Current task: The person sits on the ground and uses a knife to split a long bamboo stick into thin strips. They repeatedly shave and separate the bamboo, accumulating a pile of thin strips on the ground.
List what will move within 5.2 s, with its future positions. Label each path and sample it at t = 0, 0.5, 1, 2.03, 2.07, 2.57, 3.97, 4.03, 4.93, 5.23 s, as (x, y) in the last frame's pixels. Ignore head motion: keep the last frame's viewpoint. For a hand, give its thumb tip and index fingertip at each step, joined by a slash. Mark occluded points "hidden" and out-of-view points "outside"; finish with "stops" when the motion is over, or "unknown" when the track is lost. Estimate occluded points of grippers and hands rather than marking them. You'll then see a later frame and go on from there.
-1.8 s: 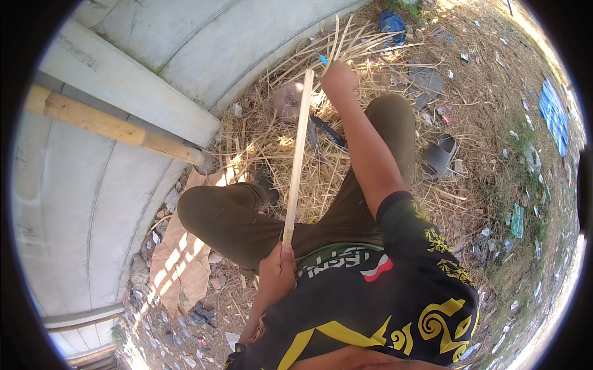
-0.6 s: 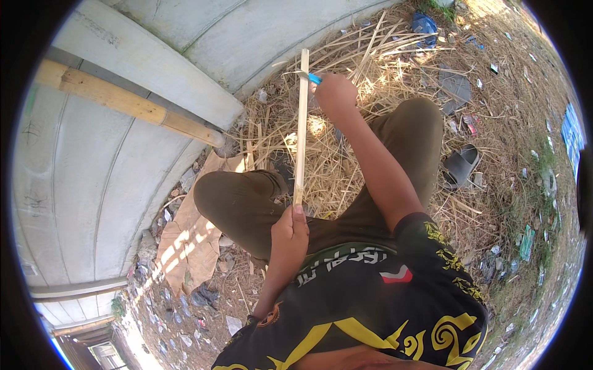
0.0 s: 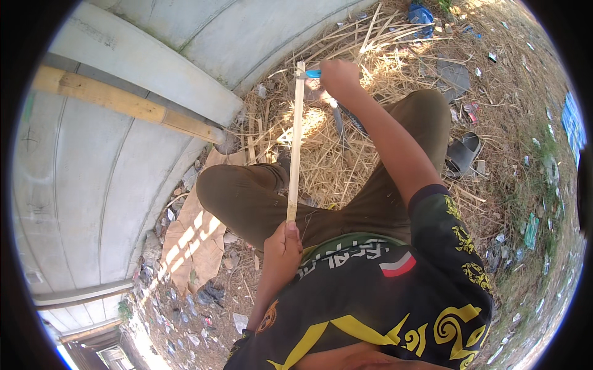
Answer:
thin shaved bamboo strip: (296, 157) (291, 163) (299, 156) (289, 142) (292, 142) (297, 141) (308, 169) (306, 171) (300, 169) (308, 170)
blue utility knife: (322, 74) (349, 58) (327, 88) (335, 100) (334, 102) (323, 109) (324, 105) (323, 106) (319, 135) (329, 121)
left hand: (291, 222)/(296, 240) (282, 243)/(288, 259) (293, 233)/(298, 250) (292, 132)/(297, 143) (296, 128)/(300, 139) (302, 120)/(306, 129) (307, 160)/(316, 170) (303, 160)/(312, 169) (302, 159)/(303, 167) (310, 163)/(312, 171)
right hand: (324, 73)/(326, 74) (347, 57)/(351, 61) (331, 87)/(332, 87) (323, 101)/(336, 107) (323, 104)/(336, 109) (318, 110)/(326, 108) (316, 111)/(326, 107) (317, 113)/(325, 108) (323, 133)/(325, 133) (331, 125)/(335, 126)

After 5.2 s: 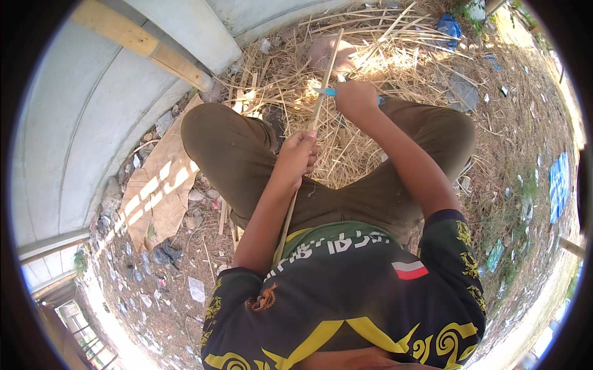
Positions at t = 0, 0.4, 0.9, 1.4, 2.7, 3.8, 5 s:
thin shaved bamboo strip: (310, 139) (315, 141) (325, 136) (325, 134) (310, 133) (309, 136) (315, 143)
blue utility knife: (341, 93) (352, 83) (370, 70) (388, 51) (340, 102) (337, 117) (344, 126)
left hand: (314, 132)/(315, 141) (319, 137)/(319, 147) (322, 141)/(324, 151) (324, 149)/(323, 160) (312, 134)/(315, 147) (310, 137)/(313, 151) (311, 157)/(314, 173)
right hand: (342, 98)/(345, 100) (352, 88)/(354, 90) (366, 78)/(368, 80) (391, 53)/(392, 53) (339, 100)/(342, 101) (336, 113)/(339, 115) (348, 122)/(350, 123)

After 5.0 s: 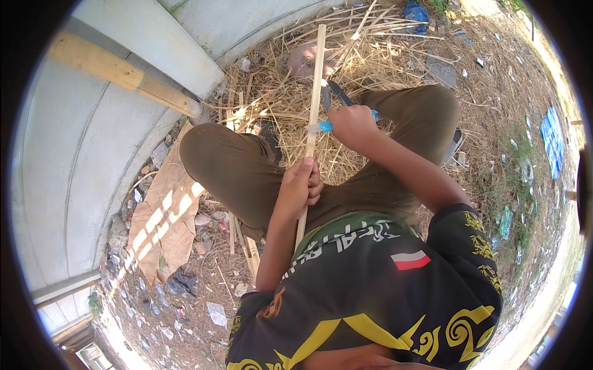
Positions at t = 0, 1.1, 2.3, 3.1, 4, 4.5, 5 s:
thin shaved bamboo strip: (311, 143) (317, 142) (330, 153) (332, 152) (325, 156) (310, 139) (312, 142)
blue utility knife: (335, 124) (341, 124) (353, 124) (378, 56) (399, 58) (329, 144) (333, 43)
left hand: (310, 157)/(315, 172) (314, 160)/(317, 176) (327, 169)/(328, 185) (328, 174)/(327, 190) (322, 174)/(322, 189) (301, 157)/(306, 176) (301, 170)/(303, 188)
right hand: (338, 120)/(340, 120) (344, 121)/(347, 121) (357, 128)/(359, 128) (382, 65)/(383, 64) (394, 67)/(394, 66) (326, 139)/(332, 137) (329, 51)/(331, 53)

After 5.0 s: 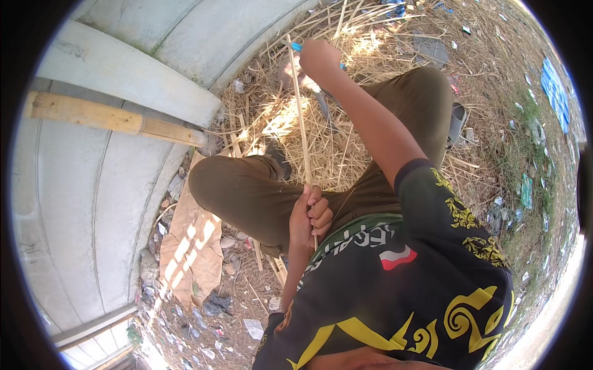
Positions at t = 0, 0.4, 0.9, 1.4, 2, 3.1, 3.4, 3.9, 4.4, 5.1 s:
thin shaved bamboo strip: (307, 157) (304, 146) (306, 149) (316, 153) (292, 131) (297, 133) (299, 134) (301, 135) (274, 97) (69, 82)
blue utility knife: (308, 52) (328, 115) (327, 33) (344, 71) (378, 53) (375, 56) (375, 56) (374, 56) (364, 58) (372, 62)
left hand: (302, 186)/(307, 202) (303, 175)/(312, 193) (309, 191)/(316, 210) (320, 176)/(327, 186) (298, 124)/(298, 128) (303, 124)/(304, 129) (303, 126)/(306, 130) (306, 128)/(306, 129) (282, 60)/(288, 66) (65, 71)/(67, 71)
right hand: (306, 61)/(309, 62) (326, 112)/(328, 109) (323, 44)/(329, 44) (327, 57)/(331, 63) (361, 38)/(362, 45) (358, 46)/(360, 53) (357, 46)/(358, 52) (356, 45)/(357, 53) (347, 49)/(347, 56) (355, 50)/(354, 57)

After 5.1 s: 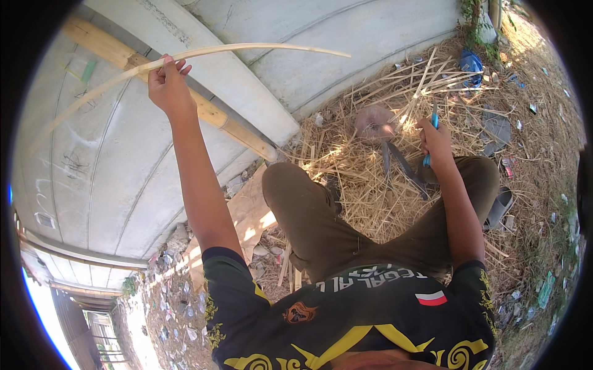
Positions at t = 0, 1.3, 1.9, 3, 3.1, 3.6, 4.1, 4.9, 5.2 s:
thin shaved bamboo strip: (170, 60) (368, 100) stops
blue utility knife: (433, 135) (511, 136) (508, 135) (499, 134) (499, 135) (391, 183) (393, 231) stops
wide split bamboo stick: hidden hidden (281, 251) (207, 262) (197, 257) (221, 202) (275, 183) (296, 171) (290, 163)
wooden-handled machete: (386, 164) (386, 164) (386, 164) (386, 164) (386, 164) (386, 164) (386, 164) (386, 172) (385, 177)
left hand: (173, 56)/(174, 56) (310, 258)/(298, 254) (285, 256)/(277, 252) (209, 254)/(210, 261) (195, 254)/(195, 260) (221, 196)/(218, 203) (278, 179)/(274, 185) (303, 167)/(299, 168) (302, 156)/(297, 156)
right hand: (421, 121)/(419, 127) (517, 135)/(513, 129) (519, 125)/(517, 127) (513, 123)/(511, 125) (510, 119)/(509, 124) (382, 191)/(393, 193) (412, 178)/(415, 177) (384, 196)/(389, 201) (379, 203)/(387, 204)

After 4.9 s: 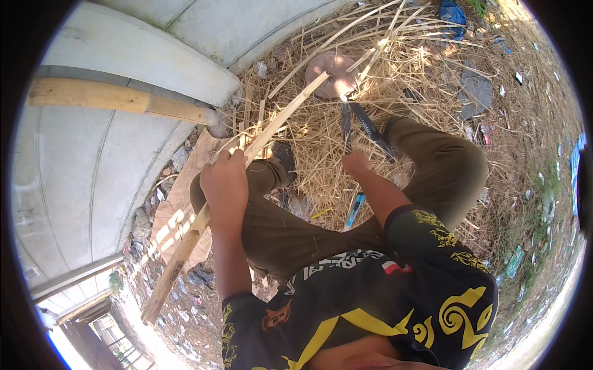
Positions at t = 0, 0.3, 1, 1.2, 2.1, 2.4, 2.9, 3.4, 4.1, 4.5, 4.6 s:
wide split bamboo stick: (236, 166) (227, 157) (226, 176) (223, 174) (265, 196) (289, 207) (279, 189) (253, 219) (238, 285) (229, 235) (229, 235)
wooden-handled machete: (347, 134) (346, 137) (361, 131) (367, 145) (347, 155) (349, 150) (367, 129) (369, 130) (350, 148) (315, 183) (316, 181)
left hand: (244, 160)/(239, 162) (240, 144)/(234, 146) (250, 149)/(248, 148) (240, 153)/(244, 152) (282, 178)/(283, 175) (295, 212)/(297, 209) (154, 285)/(141, 286) (209, 318)/(175, 275) (212, 344)/(225, 308) (208, 278)/(235, 218) (204, 282)/(234, 222)
right hand: (346, 158)/(351, 163) (341, 164)/(349, 164) (371, 139)/(379, 136) (372, 137)/(374, 136) (322, 147)/(327, 151) (325, 140)/(323, 140) (350, 114)/(346, 116) (360, 110)/(352, 109) (343, 130)/(342, 131) (303, 176)/(315, 178) (306, 176)/(318, 176)

